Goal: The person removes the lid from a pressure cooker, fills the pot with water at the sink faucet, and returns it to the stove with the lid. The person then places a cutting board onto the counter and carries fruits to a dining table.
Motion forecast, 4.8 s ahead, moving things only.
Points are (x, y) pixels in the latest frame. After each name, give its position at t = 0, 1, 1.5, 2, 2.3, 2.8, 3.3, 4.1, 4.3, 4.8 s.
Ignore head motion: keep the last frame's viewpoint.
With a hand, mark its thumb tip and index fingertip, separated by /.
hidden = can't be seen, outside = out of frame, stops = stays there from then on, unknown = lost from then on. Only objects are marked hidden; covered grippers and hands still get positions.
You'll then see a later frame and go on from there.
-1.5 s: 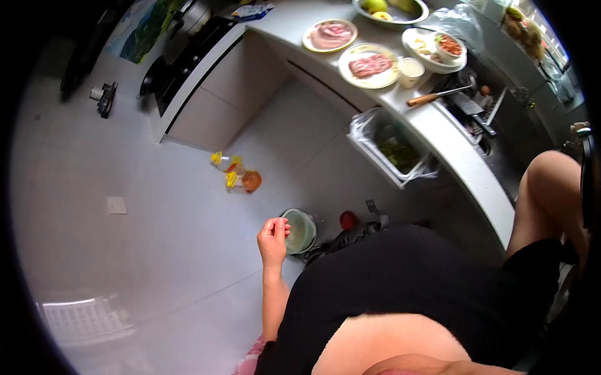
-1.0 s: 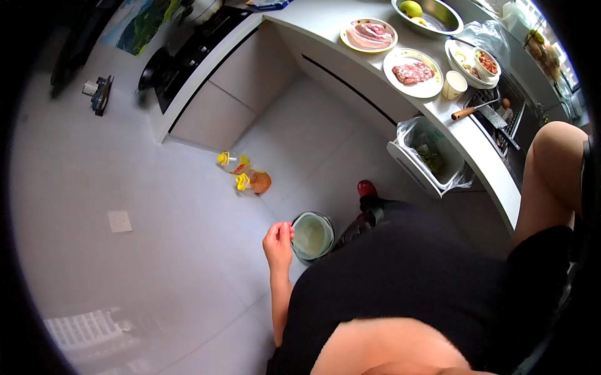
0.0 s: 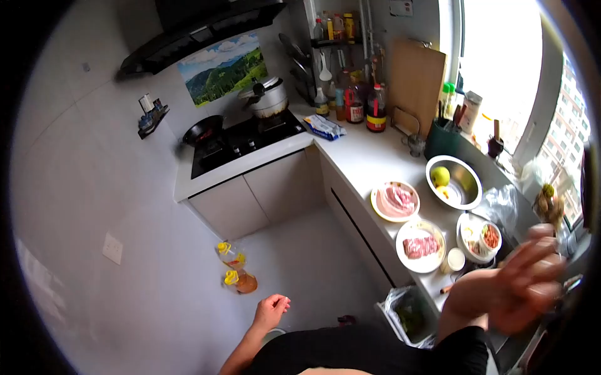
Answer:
silver pressure cooker lid with black handle: (262, 87) (262, 87) (259, 88) (258, 88) (258, 87) (256, 86) (252, 77) (249, 70) (263, 66) (293, 78)
left hand: (285, 298)/(288, 301) (247, 122)/(252, 126) (255, 89)/(262, 92) (263, 87)/(264, 90) (263, 88)/(264, 91) (262, 88)/(263, 90) (254, 85)/(255, 86) (246, 89)/(249, 89) (250, 91)/(254, 92) (266, 106)/(270, 109)

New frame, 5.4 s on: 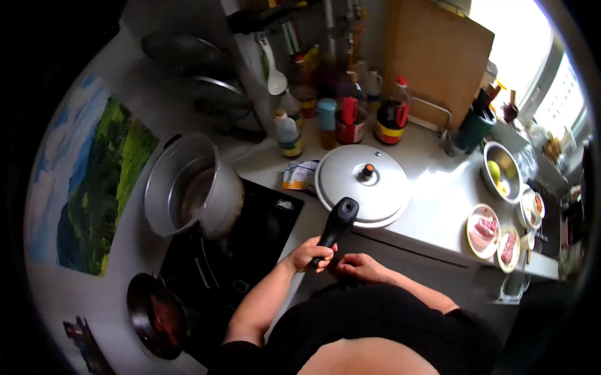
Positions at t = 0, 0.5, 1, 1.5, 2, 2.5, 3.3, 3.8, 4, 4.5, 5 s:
left hand: (331, 252)/(335, 248) (333, 245)/(334, 244) (325, 231)/(330, 235) (322, 236)/(317, 234) (293, 250)/(289, 250) (261, 311)/(260, 311) (266, 325)/(266, 324) stops
right hand: (342, 267)/(341, 270) (347, 251)/(347, 254) unknown

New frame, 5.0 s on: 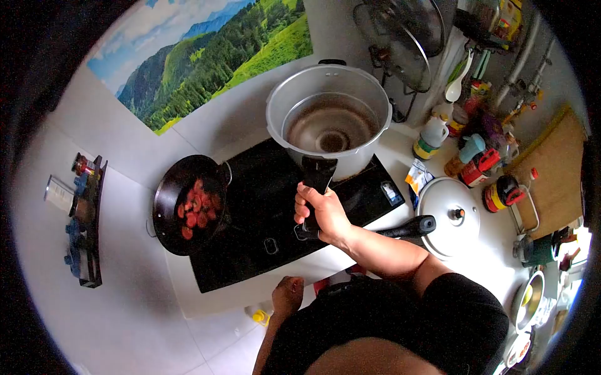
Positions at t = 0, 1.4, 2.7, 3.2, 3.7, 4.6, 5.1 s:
aluminum pressure cooker pot: (330, 119) (326, 123) (343, 120) (452, 186) (546, 281) hidden hidden
left hand: (302, 280)/(298, 282) (302, 237)/(290, 243) (314, 181)/(331, 182) unknown
right hand: (302, 185)/(306, 197) (351, 232)/(340, 244) (443, 287)/(439, 296) unknown

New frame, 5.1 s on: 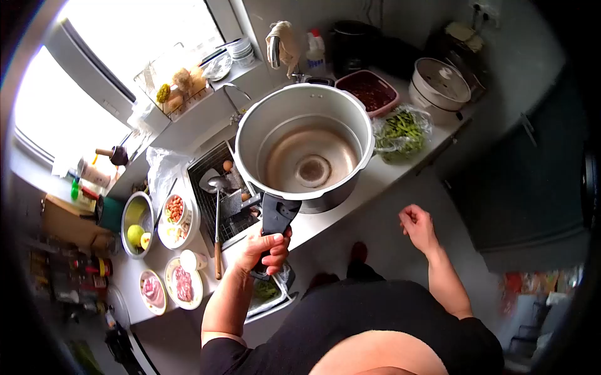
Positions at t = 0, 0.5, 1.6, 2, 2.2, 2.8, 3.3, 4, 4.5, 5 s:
aluminum pressure cooker pot: (304, 147) (293, 135) (275, 132) (277, 133) (278, 134) (277, 142) (276, 142) (282, 141) (280, 143) (291, 131)
left hand: (279, 235)/(288, 236) (288, 203)/(293, 206) (282, 191)/(287, 194) (283, 187)/(287, 190) (283, 186)/(286, 190) (271, 184)/(278, 188) (262, 191)/(271, 194) (265, 200)/(258, 195) (236, 191)/(239, 184) (260, 188)/(256, 179)
right hand: (402, 215)/(401, 219) (361, 131)/(363, 135) (251, 99)/(251, 99) (247, 113)/(250, 113) (248, 112)/(252, 115) (266, 110)/(275, 106) (274, 99)/(277, 105) (281, 85)/(279, 87) (295, 87)/(292, 89) (308, 69)/(304, 68)

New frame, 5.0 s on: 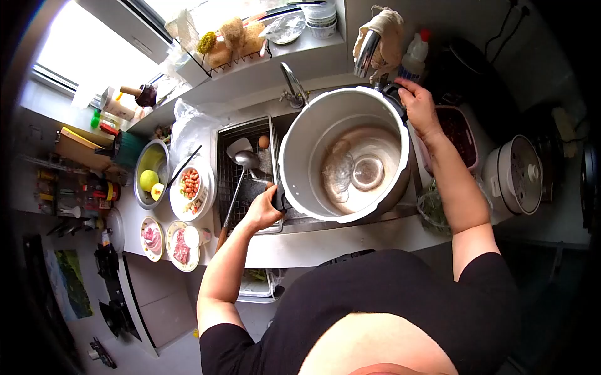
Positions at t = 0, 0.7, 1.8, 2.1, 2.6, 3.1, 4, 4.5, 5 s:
aluminum pressure cooker pot: (346, 156) (337, 146) (295, 161) (289, 163) (296, 165) (315, 157) (325, 156) (327, 158) (327, 162)
left hand: (286, 209)/(285, 194) (272, 199)/(265, 189) (250, 66)/(253, 63) (263, 56)/(266, 55) (208, 106)/(209, 95) (231, 190)/(229, 175) (288, 229)/(280, 217) (297, 229)/(287, 217) (307, 230)/(294, 221)
right hand: (399, 90)/(394, 83) (390, 90)/(387, 83) (312, 171)/(306, 175) (301, 185)/(297, 191) (329, 155)/(326, 162) (357, 105)/(350, 105) (350, 96)/(356, 97) (337, 102)/(347, 102) (334, 106)/(341, 100)

